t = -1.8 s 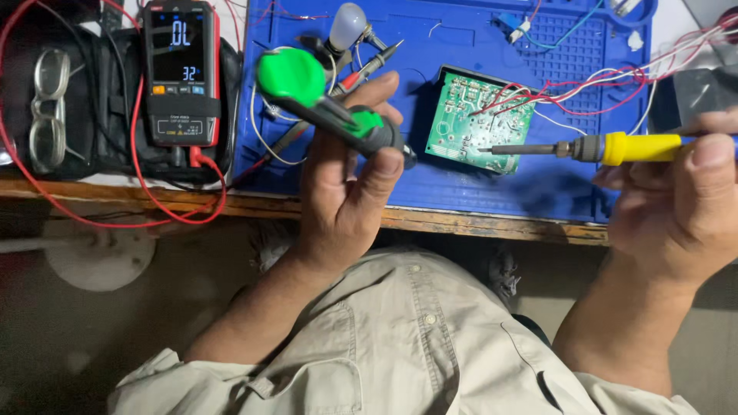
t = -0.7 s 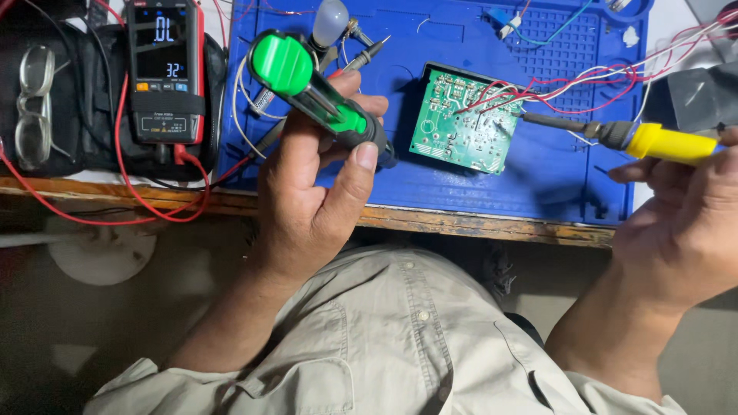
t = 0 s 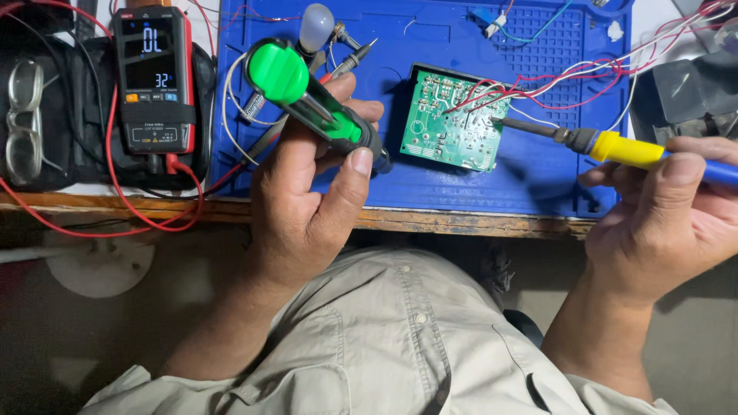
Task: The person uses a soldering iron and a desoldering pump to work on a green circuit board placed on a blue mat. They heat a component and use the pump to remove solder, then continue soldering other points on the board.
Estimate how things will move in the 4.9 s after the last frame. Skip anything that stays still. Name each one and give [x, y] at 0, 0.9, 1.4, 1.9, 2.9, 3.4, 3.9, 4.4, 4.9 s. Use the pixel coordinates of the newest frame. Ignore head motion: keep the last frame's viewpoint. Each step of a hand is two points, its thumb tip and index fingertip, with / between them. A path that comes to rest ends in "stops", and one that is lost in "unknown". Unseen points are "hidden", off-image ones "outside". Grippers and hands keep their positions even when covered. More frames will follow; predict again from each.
green and black desoldering pump: [325, 115] [324, 107] [324, 104] [323, 99] [314, 154] [325, 162] [352, 148] [331, 150] [413, 110]
left hand: [360, 157]/[351, 89] [361, 151]/[347, 79] [360, 148]/[345, 76] [358, 142]/[341, 69] [234, 74]/[341, 160] [315, 124]/[337, 140] [351, 143]/[361, 105] [364, 187]/[356, 128] [437, 131]/[429, 85]
right hand: [686, 158]/[673, 154] [681, 158]/[662, 160] [684, 161]/[664, 155] [679, 159]/[664, 155] [627, 194]/[615, 163] unknown

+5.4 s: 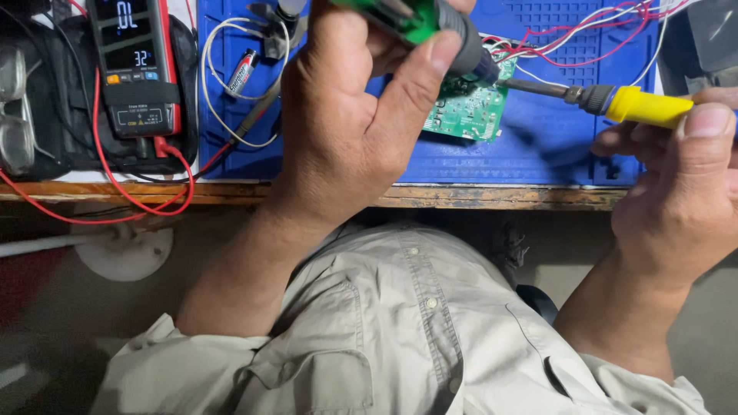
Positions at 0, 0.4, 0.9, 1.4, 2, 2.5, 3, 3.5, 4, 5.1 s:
green and black desoldering pump: [424, 21] [309, 51] [281, 116] [297, 133] [319, 171] [240, 123] [291, 96] [300, 94] [401, 47] [322, 61]
yellow and blue soldering iron: [640, 106] [647, 105] [638, 108] [641, 103] [650, 102] [656, 101] [642, 109] [642, 108] [640, 109] [647, 107]
left hand: [443, 45]/[427, 10] [335, 70]/[300, 11] [289, 122]/[301, 74] [204, 69]/[321, 133] [289, 121]/[298, 132] [261, 149]/[258, 66] [328, 136]/[303, 52] [356, 131]/[336, 63] [446, 86]/[434, 36] [360, 80]/[341, 21]
right hand: [709, 115]/[677, 109] [721, 117]/[696, 101] [717, 116]/[696, 105] [713, 113]/[690, 98] [576, 183]/[550, 156] [723, 121]/[701, 95] [711, 119]/[679, 105] [709, 117]/[675, 107] [709, 120]/[674, 110] [726, 114]/[709, 106]

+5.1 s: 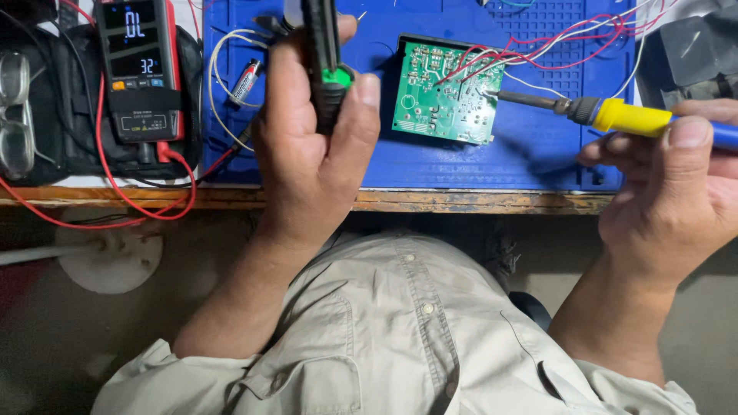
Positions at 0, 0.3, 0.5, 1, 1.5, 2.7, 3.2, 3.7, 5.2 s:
green and black desoldering pump: [329, 69] [360, 94] [377, 100] [384, 105] stops
left hand: [364, 87]/[347, 34] [388, 113]/[355, 50] [407, 124]/[374, 48] [415, 128]/[393, 41] stops
right hand: [694, 123]/[680, 117] [690, 122]/[681, 120] [685, 123]/[678, 122] [687, 127]/[680, 123] [679, 129]/[672, 128] [691, 128]/[685, 123] [683, 127]/[668, 130] [686, 126]/[670, 122] [705, 127]/[679, 121]

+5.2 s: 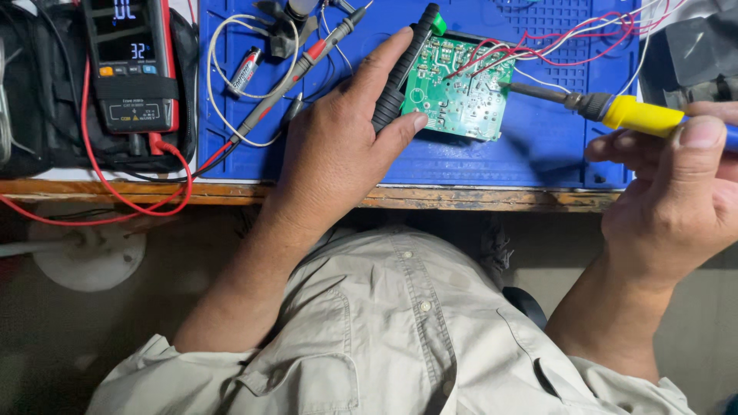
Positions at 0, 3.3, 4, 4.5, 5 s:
green and black desoldering pump: [393, 96] [304, 100] stops
green circuit board with wires: [458, 88] [458, 88] [470, 44] [485, 36] [474, 44]
left hand: [422, 125]/[404, 32] [429, 147]/[459, 29] [473, 9]/[445, 29] [499, 97]/[506, 63] [458, 98]/[453, 114]

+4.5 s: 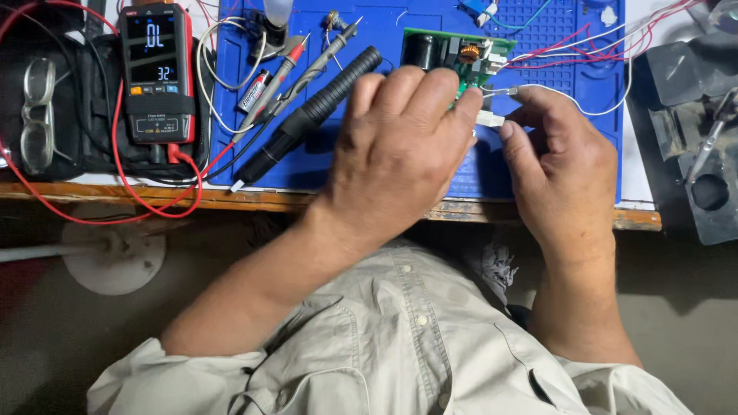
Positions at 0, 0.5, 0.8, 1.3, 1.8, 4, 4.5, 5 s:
green circuit board with wires: [458, 67] [453, 70] [448, 70] [447, 63] [442, 58] stops
left hand: [469, 121]/[471, 92] [436, 121]/[431, 136] [420, 120]/[414, 130] [408, 144]/[450, 109] [420, 134]/[415, 143] [424, 193]/[422, 160] [430, 203]/[420, 166] [423, 179]/[414, 151]
right hand: [508, 126]/[514, 94] [496, 119]/[497, 82] [480, 126]/[490, 84] [509, 115]/[511, 89] [518, 157]/[521, 135] unknown

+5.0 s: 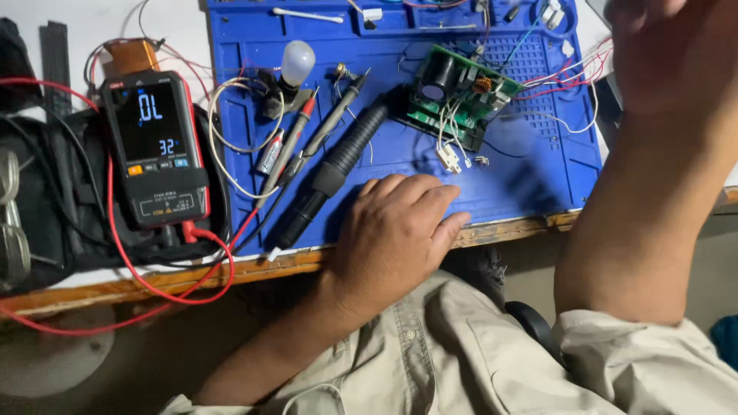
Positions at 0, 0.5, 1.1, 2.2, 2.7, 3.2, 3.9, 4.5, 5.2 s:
yellow and blue soldering iron: hidden [609, 141] [589, 131] [584, 124] [581, 122] [570, 122] [581, 124] [582, 120] [587, 125]
green circuit board with wires: [459, 98] [459, 98] [476, 100] [481, 93] [482, 95] [465, 100] stops
left hand: [467, 220]/[456, 197] [475, 186]/[471, 168] [465, 128]/[470, 77] [461, 132]/[472, 69] [458, 131]/[470, 70] [442, 173]/[437, 124] outside [372, 36]/[359, 37] [446, 211]/[442, 201]

